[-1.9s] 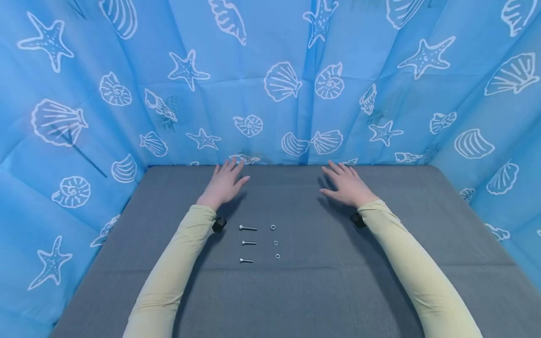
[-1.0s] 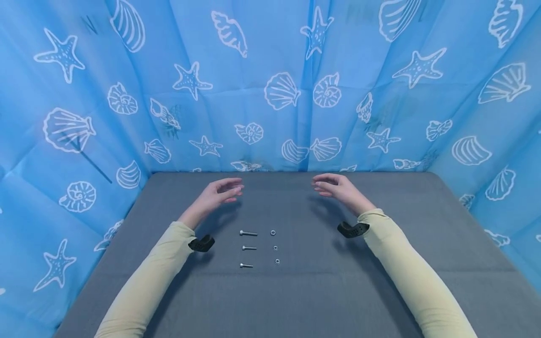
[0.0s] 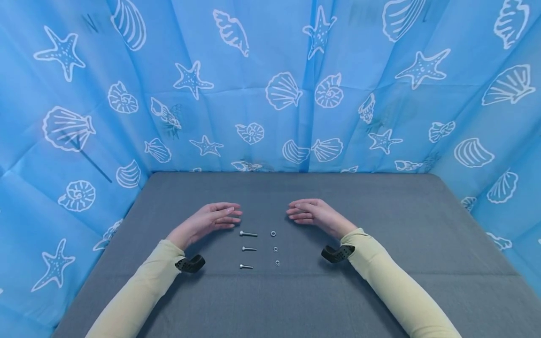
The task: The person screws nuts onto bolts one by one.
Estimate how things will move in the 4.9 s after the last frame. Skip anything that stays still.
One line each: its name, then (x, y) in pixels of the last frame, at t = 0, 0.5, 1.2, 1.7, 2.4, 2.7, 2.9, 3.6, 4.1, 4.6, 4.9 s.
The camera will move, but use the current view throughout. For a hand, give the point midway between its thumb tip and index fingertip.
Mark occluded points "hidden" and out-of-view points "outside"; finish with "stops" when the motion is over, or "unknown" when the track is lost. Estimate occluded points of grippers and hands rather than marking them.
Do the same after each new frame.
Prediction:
long silver bolt: (249, 234) (249, 234) (249, 234) (249, 234) (249, 234) (249, 233) (249, 232) (262, 204) (279, 197) (284, 200) (285, 202)
silver hex nut: (273, 233) (273, 233) (273, 233) (273, 233) (272, 234) (272, 234) (273, 232) (290, 210) (297, 199) stops
left hand: (241, 208) (245, 219) (248, 231) (249, 234) (248, 235) (249, 234) (249, 232) (263, 204) (276, 198) (282, 201) (283, 203)
right hand: (298, 205) (287, 216) (281, 229) (279, 233) (278, 235) (278, 235) (279, 234) (295, 211) (300, 200) stops

